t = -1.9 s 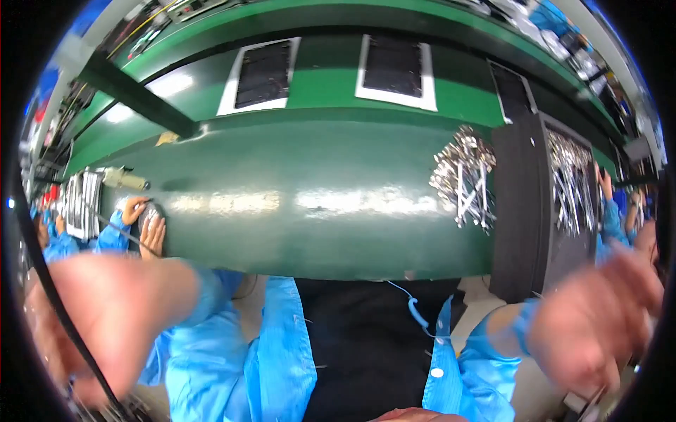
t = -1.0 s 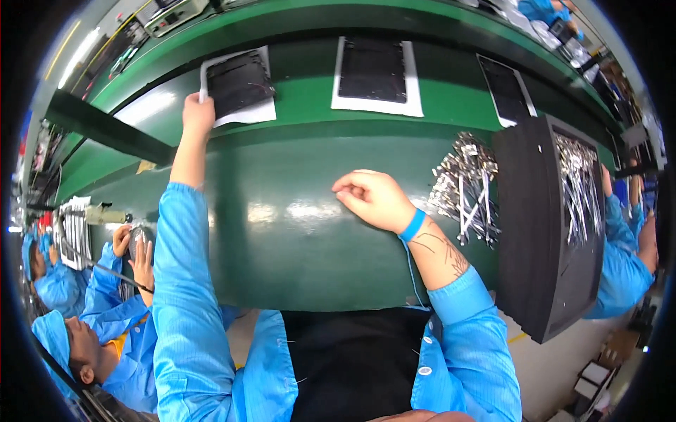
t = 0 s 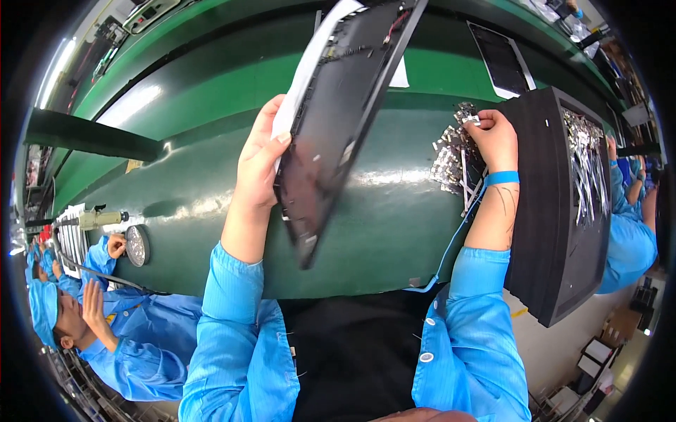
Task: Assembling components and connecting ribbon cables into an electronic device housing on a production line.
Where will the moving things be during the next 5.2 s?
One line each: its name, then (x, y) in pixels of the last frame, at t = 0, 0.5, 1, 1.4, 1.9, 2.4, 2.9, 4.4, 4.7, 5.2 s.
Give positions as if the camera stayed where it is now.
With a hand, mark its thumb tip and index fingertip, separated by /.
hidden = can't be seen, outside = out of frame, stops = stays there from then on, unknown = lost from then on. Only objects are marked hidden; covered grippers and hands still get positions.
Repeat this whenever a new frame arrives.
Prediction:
small circuit board with ribbon cable: (472, 120) (482, 119) (508, 95) (442, 96) (329, 126) (350, 131) (361, 137) (374, 141) stops
left hand: (286, 130)/(286, 94) (292, 127)/(291, 98) (299, 148)/(297, 111) (356, 150)/(361, 139) (327, 125)/(332, 121) (352, 136)/(357, 129) (352, 136)/(360, 132) (365, 146)/(366, 141) stops
right hand: (467, 125)/(478, 118) (479, 121)/(489, 104) (503, 98)/(529, 87) (442, 102)/(460, 69) (402, 121)/(402, 114) (384, 152)/(386, 148) (379, 146)/(376, 140) (383, 151)/(381, 148) stops

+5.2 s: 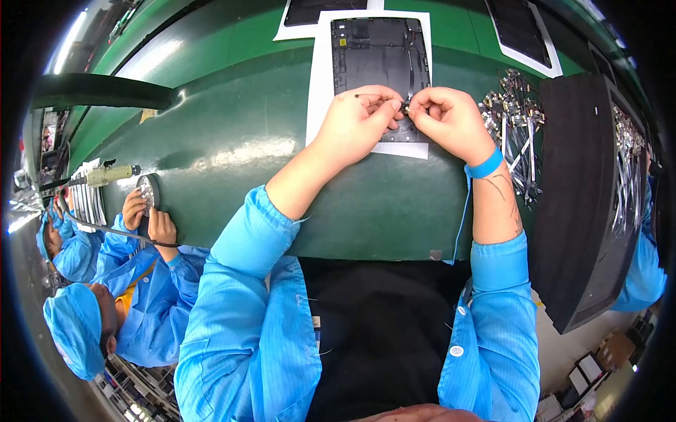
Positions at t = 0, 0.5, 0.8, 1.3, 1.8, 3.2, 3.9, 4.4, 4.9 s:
black tablet housing on white sheet: (380, 76) (380, 76) (380, 76) (380, 76) (380, 76) (367, 76) (388, 37) outside outside
black tablet housing on white sheet: (320, 8) (320, 8) (320, 8) (320, 8) (320, 8) (320, 8) (320, 8) (320, 8) outside
small circuit board with ribbon cable: (406, 107) (407, 108) (408, 108) (408, 110) (405, 104) (378, 122) (430, 14) stops
left hand: (396, 104)/(401, 103) (396, 104)/(400, 104) (396, 104)/(401, 104) (399, 108)/(402, 113) (396, 102)/(401, 106) (329, 67)/(315, 74) (329, 35)/(321, 21) outside (231, 16)/(215, 24)
right hand: (415, 116)/(411, 111) (414, 116)/(413, 113) (413, 114)/(412, 112) (412, 117)/(410, 114) (408, 111)/(407, 106) (388, 118)/(388, 68) (404, 88)/(414, 53) (477, 70)/(475, 64) (511, 75)/(515, 75)

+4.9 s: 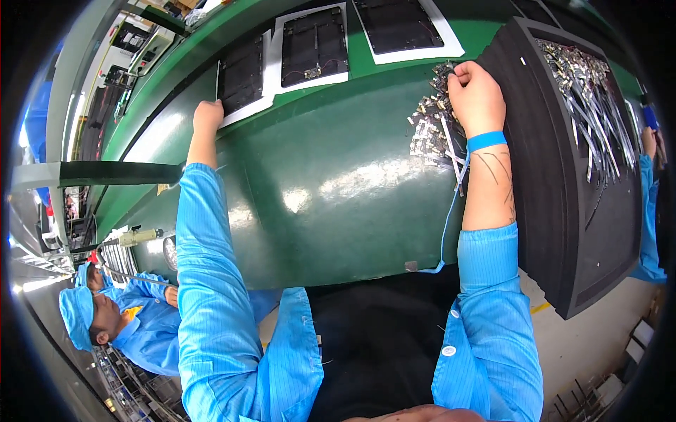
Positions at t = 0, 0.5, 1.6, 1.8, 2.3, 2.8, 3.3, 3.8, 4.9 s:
black tablet housing on white sheet: (242, 74) (228, 88) (318, 126) (324, 132) stops
small circuit board with ribbon cable: (451, 72) (462, 48) (431, 68) (402, 81) (343, 137) (333, 133) (344, 138) (353, 142) (354, 150)
left hand: (220, 99)/(210, 107) (202, 111)/(199, 109) (275, 153)/(285, 151) (292, 162)/(294, 156) (326, 142)/(332, 128) (330, 137)/(329, 131) (340, 143)/(339, 135) (344, 145)/(344, 137) (344, 149)/(348, 144)
right hand: (451, 77)/(456, 75) (459, 57)/(462, 46) (435, 63)/(427, 50) (409, 71)/(397, 58) (347, 125)/(343, 117) (371, 158)/(384, 151) (365, 157)/(368, 152) (362, 151)/(359, 148) (360, 156)/(359, 157)

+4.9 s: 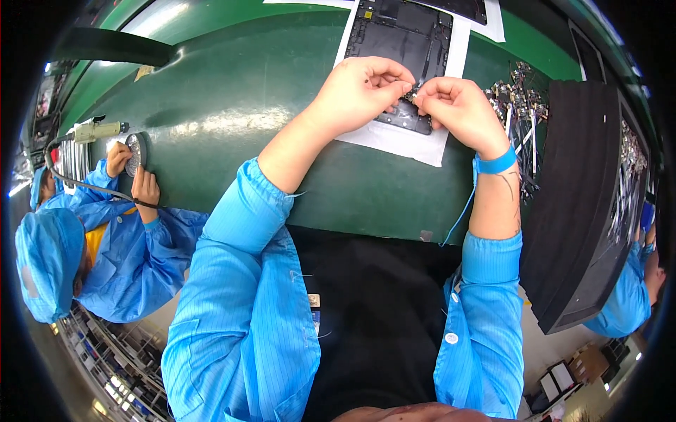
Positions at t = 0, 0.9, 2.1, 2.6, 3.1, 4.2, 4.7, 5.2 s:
small circuit board with ribbon cable: (414, 93) (416, 96) (418, 102) (417, 99) (416, 96) (387, 110) stops
left hand: (406, 87)/(409, 83) (411, 91)/(414, 88) (413, 93)/(417, 90) (415, 92)/(416, 88) (412, 89)/(416, 86) (354, 44)/(341, 44) (353, 55)/(342, 61) (357, 50)/(345, 55)
right hand: (419, 101)/(414, 102) (426, 104)/(422, 108) (429, 105)/(427, 108) (429, 104)/(425, 105) (424, 102)/(421, 100) (403, 107)/(413, 105) (405, 111)/(415, 109) (401, 110)/(421, 39)

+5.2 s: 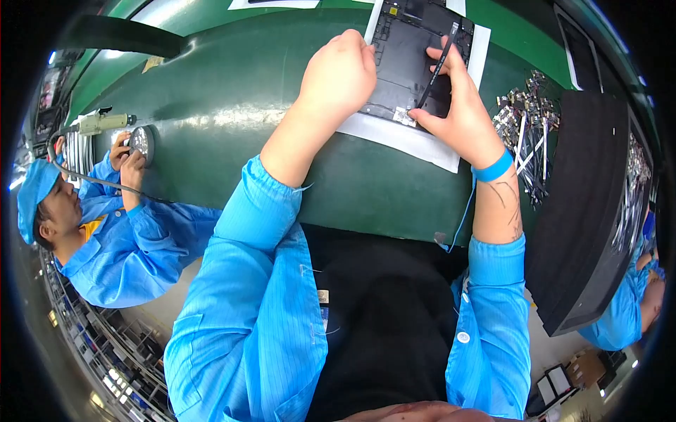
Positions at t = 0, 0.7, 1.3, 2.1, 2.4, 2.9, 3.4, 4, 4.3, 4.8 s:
black tablet housing on white sheet: (414, 63) (422, 70) (430, 61) (497, 0) outside (494, 3) stops
black tablet housing on white sheet: (461, 9) (461, 9) (461, 9) (461, 9) (461, 9) (461, 9) outside (442, 56) (440, 63) (422, 59)
small circuit board with ribbon cable: (410, 112) (426, 114) (583, 62) (583, 62) (583, 62) (583, 62) (583, 62) hidden hidden hidden
small circuit board with ribbon cable: hidden hidden hidden hidden hidden hidden (528, 100) (546, 85) (548, 99) (539, 70)
left hand: (371, 48)/(359, 52) (378, 51)/(374, 36) (379, 50)/(376, 38) outside outside outside outside (347, 71)/(339, 37) (361, 72)/(362, 45) (430, 87)/(437, 83)
right hand: (414, 110)/(437, 41) (423, 107)/(420, 79) (421, 113)/(422, 72) (502, 100)/(508, 90) (506, 102)/(511, 95) (507, 107)/(515, 103) (526, 101)/(525, 89) (549, 88)/(550, 74) (549, 100)/(548, 82) (542, 79)/(546, 68)

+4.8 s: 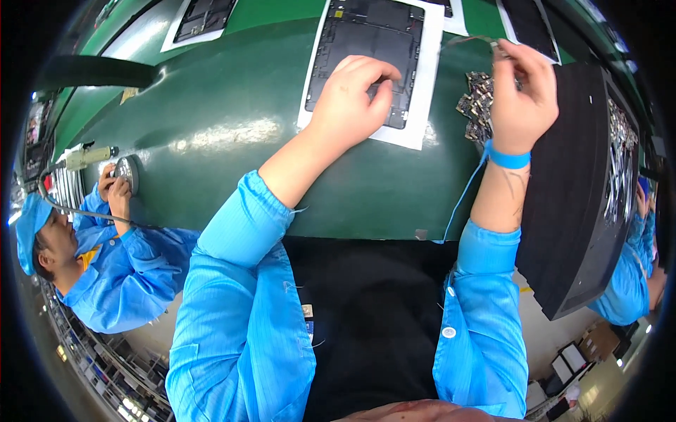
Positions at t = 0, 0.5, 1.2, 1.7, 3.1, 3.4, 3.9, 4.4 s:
small circuit board with ribbon cable: (494, 46) (395, 65) (376, 63) (391, 78) (388, 89) (388, 92) stops
left hand: (387, 85)/(393, 79) (388, 74)/(390, 63) (370, 61)/(370, 52) (383, 78)/(386, 69) (378, 91)/(382, 85) (377, 93)/(381, 86) (386, 95)/(385, 97) (386, 94)/(384, 99)
right hand: (500, 56)/(501, 43) (411, 75)/(400, 61) (403, 98)/(406, 94) (399, 86)/(396, 80) (395, 98)/(392, 92) stops

